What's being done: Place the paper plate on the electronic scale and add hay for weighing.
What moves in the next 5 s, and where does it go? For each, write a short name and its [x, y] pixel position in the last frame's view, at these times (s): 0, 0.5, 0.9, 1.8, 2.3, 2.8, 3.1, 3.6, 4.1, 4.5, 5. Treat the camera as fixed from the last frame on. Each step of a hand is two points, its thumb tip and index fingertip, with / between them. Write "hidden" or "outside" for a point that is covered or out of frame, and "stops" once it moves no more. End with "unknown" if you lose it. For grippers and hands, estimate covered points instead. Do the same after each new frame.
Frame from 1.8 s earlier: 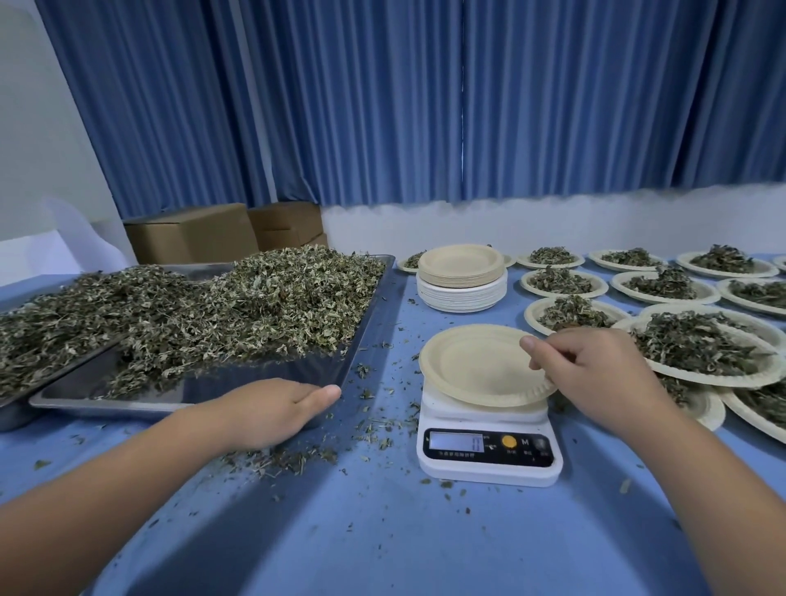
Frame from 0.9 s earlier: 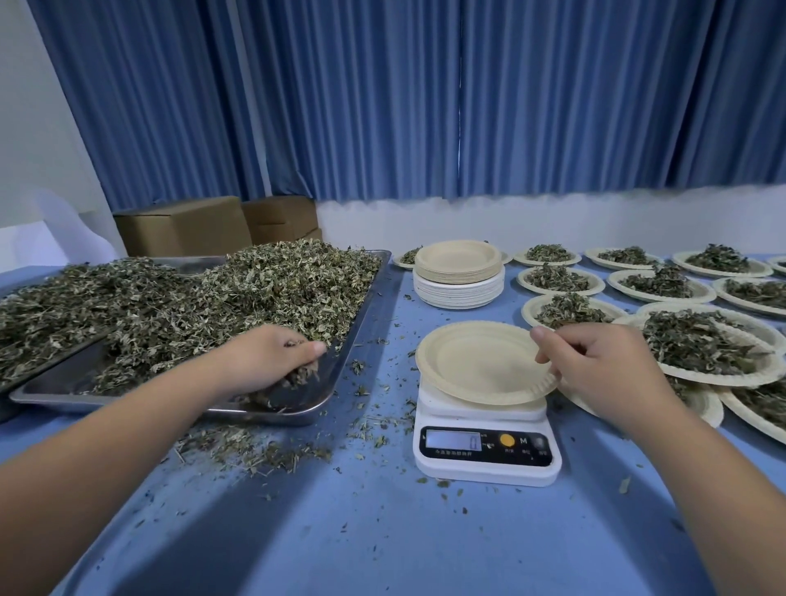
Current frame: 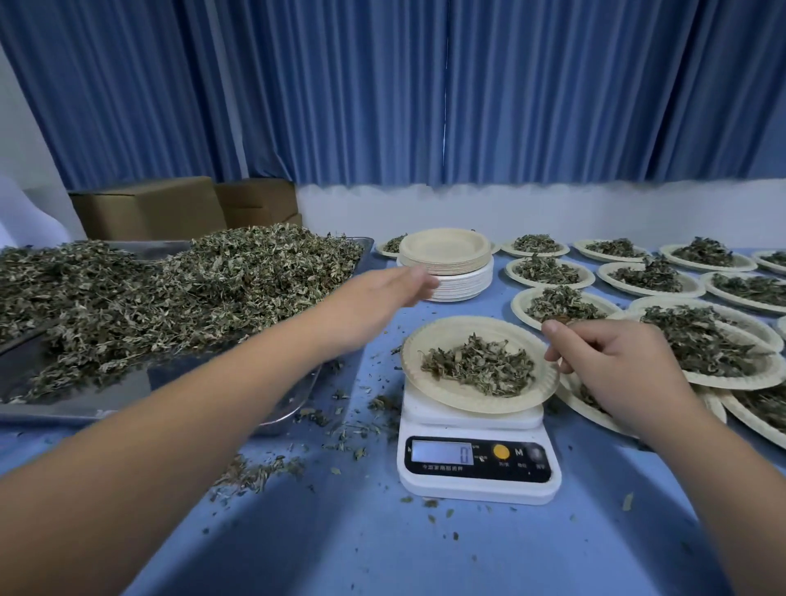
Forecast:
handful of hay: hidden hidden hidden hidden [309, 322] [296, 304] [372, 265] [465, 338] stops
left hand: [426, 268]/[443, 282] [385, 381]/[385, 364] [389, 409]/[396, 397] [322, 287]/[328, 274] [308, 329]/[319, 314] [318, 297]/[301, 297] [395, 250]/[375, 267] [493, 271]/[474, 279] [316, 309]/[297, 311] [337, 313]/[317, 327] [320, 346]/[301, 355]
right hand: [546, 324]/[550, 365] [542, 326]/[540, 362] [542, 323]/[541, 357] [538, 325]/[534, 354] [540, 327]/[543, 365] [540, 328]/[536, 362] [541, 328]/[544, 369] [542, 326]/[546, 368] [536, 327]/[540, 372] [546, 323]/[546, 365] [547, 322]/[549, 366]

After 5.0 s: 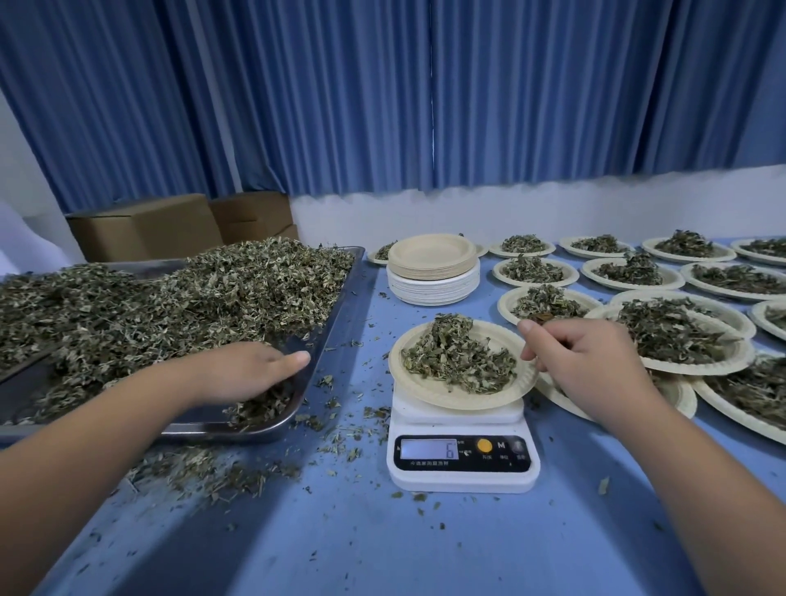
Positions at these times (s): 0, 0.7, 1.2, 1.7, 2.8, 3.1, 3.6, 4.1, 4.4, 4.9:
left hand: [311, 355]/[296, 364] [311, 394]/[260, 417] [292, 335]/[267, 361] [293, 324]/[272, 352] [431, 278]/[429, 284] [349, 320]/[356, 323] [349, 337]/[348, 338] [351, 340]/[351, 341] [311, 333]/[278, 346] [338, 347]/[300, 353]
right hand: [522, 321]/[525, 363] [522, 322]/[520, 358] [525, 323]/[525, 360] [527, 321]/[529, 365] [530, 315]/[532, 359] [541, 319]/[544, 344] [515, 349]/[523, 375] [513, 358]/[520, 379] [521, 349]/[524, 371] [512, 354]/[519, 374]

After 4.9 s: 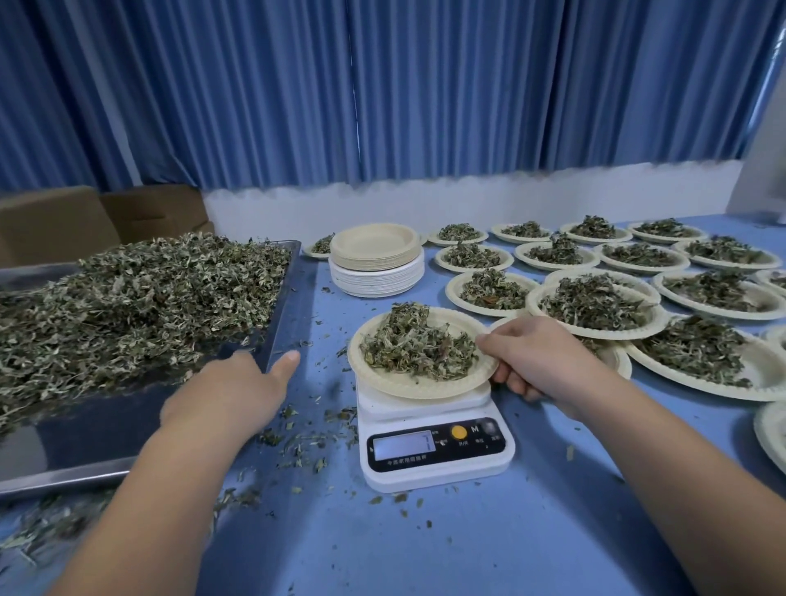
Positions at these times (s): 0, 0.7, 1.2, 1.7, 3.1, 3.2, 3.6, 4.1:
beige paper plate: [422, 351] [449, 310] [512, 216] [528, 246] [531, 260] stops
left hand: [290, 348]/[243, 359] [328, 329]/[336, 315] [332, 337]/[336, 319] [331, 347]/[337, 327] [302, 335]/[283, 324] [303, 337]/[284, 325] [303, 342]/[286, 330] [307, 344]/[288, 332]
right hand: [473, 336]/[481, 355] [508, 314]/[506, 312] [560, 231]/[560, 231] [574, 251]/[571, 255] [385, 256]/[385, 250] [379, 258]/[380, 259] [380, 251]/[379, 265] [388, 244]/[388, 252]

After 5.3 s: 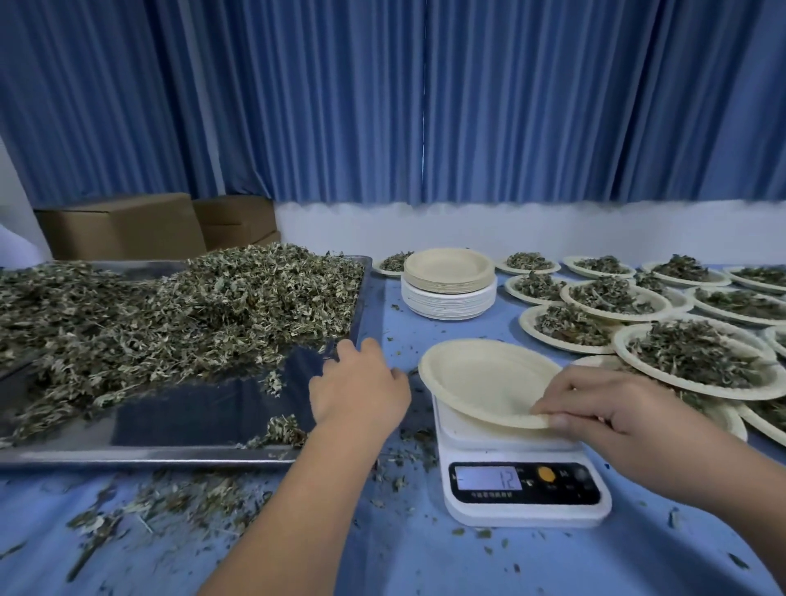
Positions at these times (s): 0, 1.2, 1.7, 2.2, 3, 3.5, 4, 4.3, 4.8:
left hand: [394, 363]/[371, 349] [291, 331]/[286, 301] [289, 347]/[280, 323] [288, 338]/[290, 339] [280, 354]/[284, 336] [302, 374]/[307, 361] [334, 380]/[322, 377] [349, 402]/[328, 430] [341, 397]/[314, 426]
right hand: [545, 416]/[522, 413] [576, 352]/[568, 373] [588, 438]/[648, 472] [578, 477]/[626, 505] [572, 471]/[623, 505] [578, 474]/[625, 503] [581, 472]/[621, 501] [585, 471]/[624, 499] [582, 465]/[611, 494]

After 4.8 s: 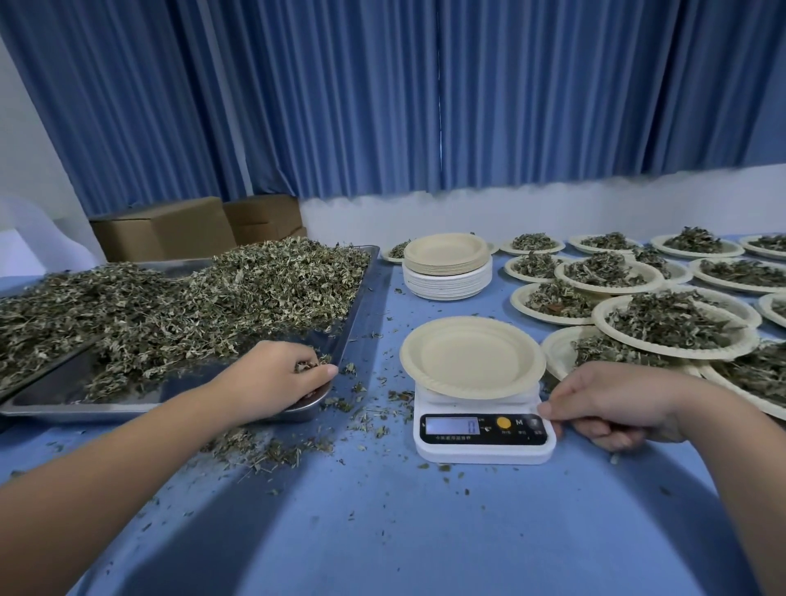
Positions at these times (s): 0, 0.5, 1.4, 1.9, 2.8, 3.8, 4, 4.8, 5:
handful of hay: [312, 366] [300, 324] [480, 347] [472, 355] stops
left hand: [333, 364]/[311, 388] [325, 315]/[301, 333] [509, 307]/[498, 318] [393, 363]/[382, 365] [358, 381]/[367, 385] [337, 403]/[348, 415] [351, 401]/[362, 415] [436, 315]/[456, 279] [371, 301]/[392, 291]
right hand: [536, 416]/[559, 438] [545, 400]/[569, 425] [549, 396]/[571, 423] [548, 397]/[570, 424] [549, 401]/[571, 427] stops

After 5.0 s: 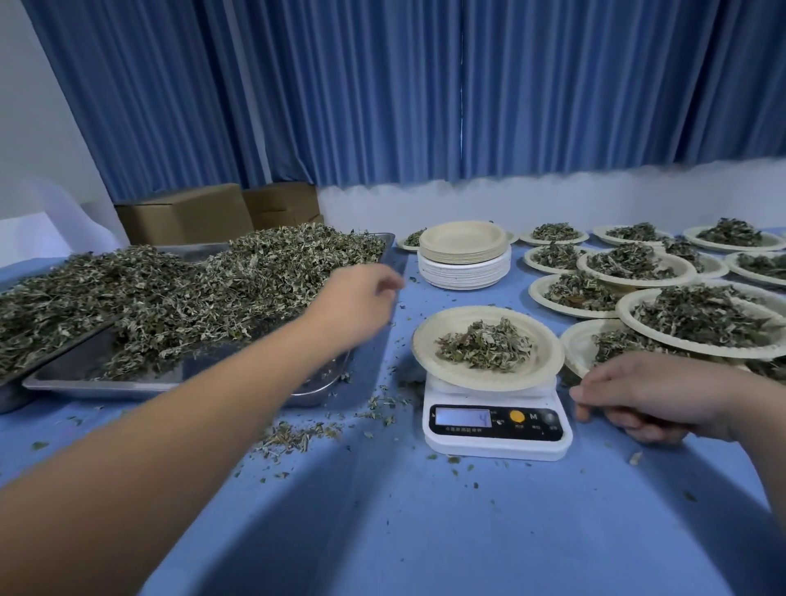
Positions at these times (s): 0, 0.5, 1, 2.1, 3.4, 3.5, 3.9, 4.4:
handful of hay: hidden hidden [315, 361] [323, 363] [467, 336] stops
left hand: [383, 287]/[405, 277] [324, 359]/[336, 331] [313, 354]/[333, 360] [351, 350]/[314, 383] [404, 331]/[389, 336] [385, 355]/[361, 354] [355, 371]/[352, 382] [354, 359]/[351, 359]

